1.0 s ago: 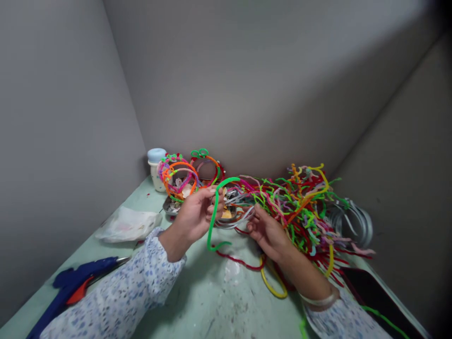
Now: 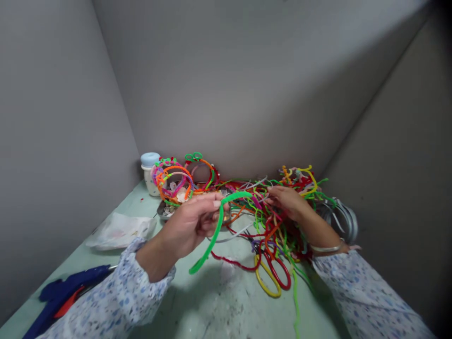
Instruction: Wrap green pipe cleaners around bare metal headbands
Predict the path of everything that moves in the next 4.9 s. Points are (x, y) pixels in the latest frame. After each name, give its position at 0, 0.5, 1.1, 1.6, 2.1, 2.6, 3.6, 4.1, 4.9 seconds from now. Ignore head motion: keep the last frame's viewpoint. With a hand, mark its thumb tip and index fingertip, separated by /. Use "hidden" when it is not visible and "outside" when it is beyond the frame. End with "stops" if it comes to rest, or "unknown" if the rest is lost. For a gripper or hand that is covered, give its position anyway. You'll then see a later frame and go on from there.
green pipe cleaner: (220, 222) (219, 232) (220, 245) (218, 244) (219, 249) (224, 256) (228, 259) (238, 279) (211, 288)
metal headband with pink end: (237, 234) (232, 247) (240, 268) (240, 264) (237, 273) (236, 278) (234, 283) (224, 272) (223, 273)
bare grey metal headband: (258, 185) (268, 186) (262, 192) stops
left hand: (223, 205)/(223, 205) (227, 211)/(223, 214) (239, 222)/(234, 229) (239, 222)/(231, 230) (240, 223)/(232, 231) (241, 222)/(233, 231) (239, 224)/(236, 234) (238, 227)/(237, 233) (237, 231)/(235, 236)
right hand: (267, 188)/(269, 192) (268, 198)/(261, 193) (247, 223)/(243, 226) (246, 224)/(242, 228) (246, 224)/(243, 229) (246, 223)/(244, 228) (247, 221)/(243, 227) (248, 221)/(243, 227) (246, 225)/(243, 232)

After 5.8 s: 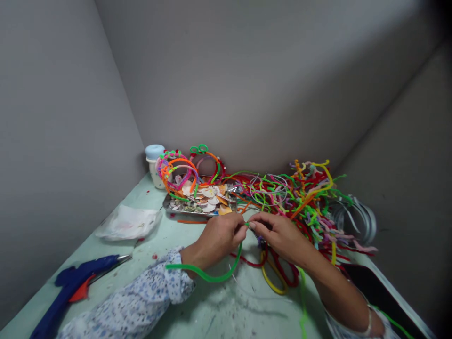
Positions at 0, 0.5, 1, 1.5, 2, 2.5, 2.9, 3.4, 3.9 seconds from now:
green pipe cleaner: (218, 280) (214, 279) (220, 259) (228, 266) (274, 272) (277, 273) (273, 273) (270, 273) (266, 272)
metal headband with pink end: (234, 279) (233, 282) (228, 248) (242, 259) (267, 273) (268, 271) (267, 269) stops
left hand: (243, 228)/(242, 233) (240, 231)/(240, 235) (236, 211)/(233, 218) (241, 220)/(242, 227) (245, 232)/(250, 234) (248, 235)/(253, 240) stops
right hand: (252, 224)/(247, 227) (248, 226)/(247, 234) (260, 209)/(252, 212) (251, 216)/(247, 219) (251, 220)/(247, 228) (250, 221)/(248, 232) (248, 223)/(248, 232) (248, 221)/(247, 230) (247, 221)/(245, 228)

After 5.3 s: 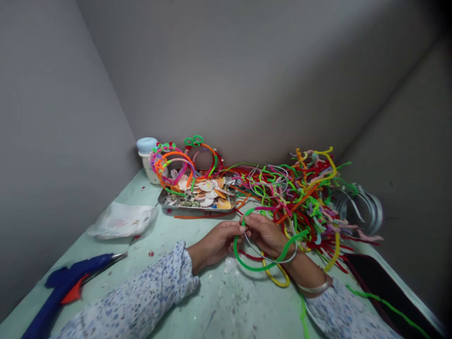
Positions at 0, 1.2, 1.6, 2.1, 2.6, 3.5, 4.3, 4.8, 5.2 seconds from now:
green pipe cleaner: (261, 269) (259, 279) (260, 280) (260, 280) (260, 283) (257, 276) (257, 276) (261, 273) (264, 273)
left hand: (247, 230)/(246, 235) (244, 233)/(242, 235) (247, 230)/(242, 236) (248, 232)/(241, 238) (248, 232)/(243, 237) (248, 232)/(252, 230) (245, 229)/(253, 227) (246, 229)/(251, 229) (246, 229)/(249, 232)

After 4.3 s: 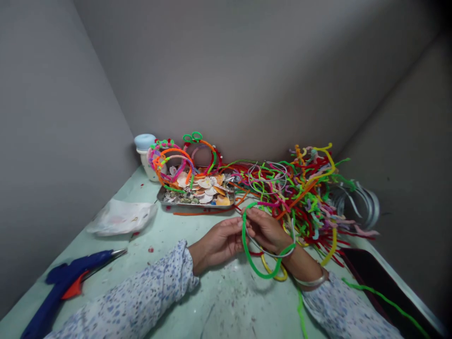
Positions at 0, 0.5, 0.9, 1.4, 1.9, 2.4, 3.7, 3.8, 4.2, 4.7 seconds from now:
green pipe cleaner: (256, 270) (260, 268) (263, 268) (261, 267) (247, 227) (245, 215) (248, 201) (248, 201) (251, 202) (253, 202)
metal headband with pink end: (270, 253) (270, 255) (272, 255) (271, 255) (251, 223) (237, 211) (243, 212) stops
left hand: (244, 225)/(252, 223) (245, 225)/(250, 225) (246, 225)/(248, 228) (245, 223)/(247, 226) (227, 199)/(229, 199) (237, 200)/(240, 202) (242, 206)/(242, 211) (242, 205)/(240, 211) (241, 205)/(239, 212) (244, 207)/(240, 215)
right hand: (247, 210)/(245, 217) (246, 212)/(246, 218) (245, 212)/(247, 218) (247, 210)/(247, 216) (247, 207)/(243, 209) (256, 200)/(252, 203) (249, 208)/(246, 210) (249, 208)/(246, 210) (247, 209)/(245, 212) (249, 208)/(248, 213)

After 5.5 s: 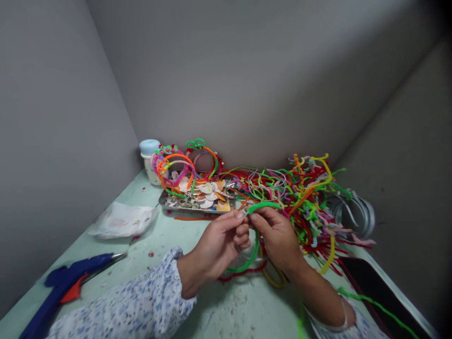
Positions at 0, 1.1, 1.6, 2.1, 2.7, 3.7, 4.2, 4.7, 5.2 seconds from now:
green pipe cleaner: (255, 250) (248, 223) (244, 209) (242, 211) (237, 212) (232, 209) (232, 211) stops
metal headband with pink end: (246, 216) (243, 209) (247, 217) (246, 219) (226, 202) (243, 224) (244, 226) stops
left hand: (246, 217)/(241, 222) (242, 209)/(240, 218) (245, 214)/(242, 222) (245, 218)/(243, 225) (248, 225)/(248, 233) (243, 224)/(246, 226) (245, 227)/(248, 227) stops
right hand: (250, 214)/(247, 216) (254, 211)/(253, 215) (250, 211)/(249, 222) (248, 213)/(249, 223) (252, 219)/(252, 226) (256, 213)/(254, 223) stops

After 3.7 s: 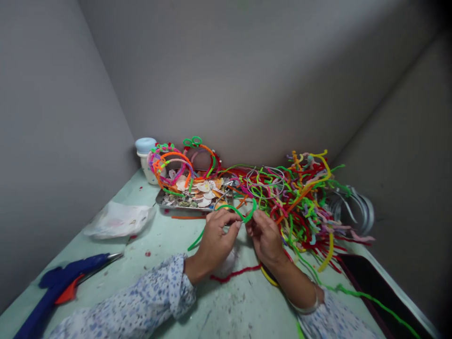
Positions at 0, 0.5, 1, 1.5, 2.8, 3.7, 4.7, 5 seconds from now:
green pipe cleaner: (230, 207) (229, 209) (227, 211) (228, 211) (230, 230) (230, 234) (222, 246) (222, 245)
left hand: (240, 222)/(244, 224) (243, 226)/(245, 225) (242, 227)/(245, 227) (242, 227)/(244, 227) (240, 231)/(248, 229) (237, 232)/(251, 231) (240, 219)/(241, 225) (243, 221)/(243, 230)

